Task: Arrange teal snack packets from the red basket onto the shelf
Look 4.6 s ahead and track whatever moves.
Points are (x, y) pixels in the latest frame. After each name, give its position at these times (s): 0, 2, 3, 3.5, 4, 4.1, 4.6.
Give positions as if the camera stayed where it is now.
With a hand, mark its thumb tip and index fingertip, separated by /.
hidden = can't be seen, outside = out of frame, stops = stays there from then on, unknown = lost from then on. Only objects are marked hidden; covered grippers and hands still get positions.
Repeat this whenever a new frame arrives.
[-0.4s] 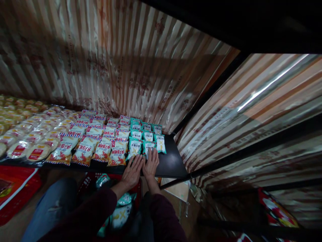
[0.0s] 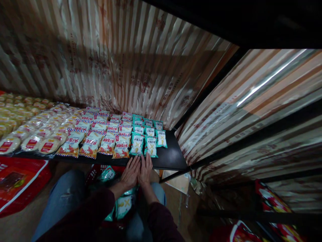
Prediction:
bunch of teal snack packets: hidden (108, 203) (111, 196) (114, 195) (114, 196) (115, 197) (113, 200)
left hand: (138, 172)/(142, 162) (110, 194)/(111, 188) (108, 189)/(107, 180) (108, 198)/(112, 188) (109, 198)/(112, 188) (109, 200)/(113, 190) (112, 197)/(113, 192)
right hand: (142, 165)/(142, 156) (115, 191)/(112, 199) (121, 188)/(121, 188) (124, 188)/(124, 186) (126, 185)/(125, 184) (126, 185)/(124, 186) (121, 186)/(121, 187)

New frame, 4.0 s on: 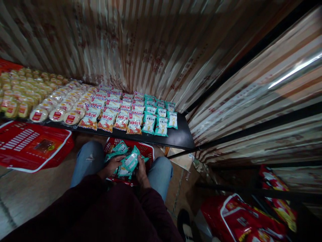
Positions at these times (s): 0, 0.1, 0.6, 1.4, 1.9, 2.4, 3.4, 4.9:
bunch of teal snack packets: (129, 163) (130, 164) (128, 166) (127, 164) (125, 166) (125, 165) (127, 165) (125, 169)
right hand: (139, 157)/(137, 156) (139, 156)/(137, 157) (135, 157)/(135, 158) (135, 157)/(133, 158) (132, 158)/(132, 158) (132, 160)/(136, 154) unknown

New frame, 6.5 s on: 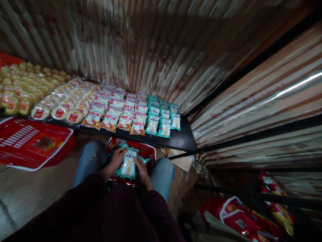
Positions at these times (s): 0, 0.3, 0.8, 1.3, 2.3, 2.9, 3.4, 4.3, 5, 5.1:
left hand: (129, 148)/(127, 151) (130, 144)/(130, 148) (130, 138)/(131, 129) (128, 135)/(128, 127) (116, 127)/(117, 118) (116, 124)/(114, 116) (109, 123)/(108, 114) (105, 120)/(101, 111) (110, 120)/(109, 111) (110, 120)/(109, 111)
right hand: (135, 160)/(133, 158) (134, 159)/(133, 154) (135, 161)/(139, 156) (135, 129)/(135, 122) (126, 128)/(125, 120) (126, 129)/(125, 121) (122, 119)/(121, 112) (112, 114)/(112, 107) (109, 105)/(111, 101) (108, 104)/(110, 100)

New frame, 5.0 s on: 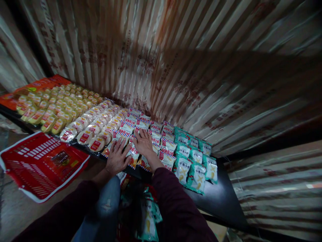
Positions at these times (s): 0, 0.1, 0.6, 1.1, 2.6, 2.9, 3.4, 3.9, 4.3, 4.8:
left hand: (131, 156)/(132, 145) (130, 156)/(132, 145) (131, 157)/(133, 147) (130, 157)/(131, 146) (107, 149)/(101, 138) (111, 150)/(106, 139) (111, 149)/(108, 138) (111, 147)/(110, 135) (122, 150)/(122, 138) (125, 149)/(126, 137)
right hand: (133, 138)/(135, 131) (132, 137)/(134, 130) (127, 122)/(129, 117) (124, 120)/(125, 115) (103, 132)/(105, 128) (110, 125)/(112, 122) (112, 121)/(115, 119) (115, 118)/(118, 114) (126, 115)/(128, 111) (131, 116)/(133, 113)

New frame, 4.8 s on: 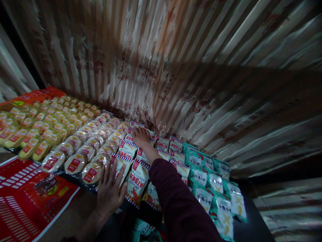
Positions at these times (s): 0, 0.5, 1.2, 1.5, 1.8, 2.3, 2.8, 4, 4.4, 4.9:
left hand: (126, 181)/(127, 166) (136, 193)/(138, 177) (138, 195)/(139, 178) (137, 196)/(138, 179) (150, 211)/(154, 195) (155, 211)/(156, 194) (154, 209)/(159, 197) (146, 197)/(151, 183) (145, 196)/(151, 184) (159, 209)/(164, 197)
right hand: (132, 132)/(134, 128) (145, 133)/(148, 129) (142, 146)/(144, 140) (151, 149)/(153, 141) (166, 181)/(166, 169) (169, 192)/(171, 177) (170, 212)/(175, 195) (154, 169)/(152, 158) (151, 168)/(150, 159) (163, 162)/(162, 155)

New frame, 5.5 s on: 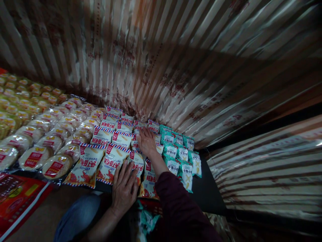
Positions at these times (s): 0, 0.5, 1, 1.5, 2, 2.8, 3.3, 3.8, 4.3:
left hand: (135, 179)/(139, 170) (134, 178)/(139, 169) (134, 180)/(139, 170) (153, 207)/(157, 193) (161, 203)/(161, 184) (160, 192)/(159, 180) (160, 192)/(160, 177) stops
right hand: (138, 135)/(139, 128) (136, 133)/(137, 129) (153, 140)/(152, 134) (162, 184)/(162, 171) (166, 182)/(164, 169) (155, 157)/(153, 149) (150, 141)/(151, 136) (150, 132)/(151, 128) (147, 132)/(148, 128)

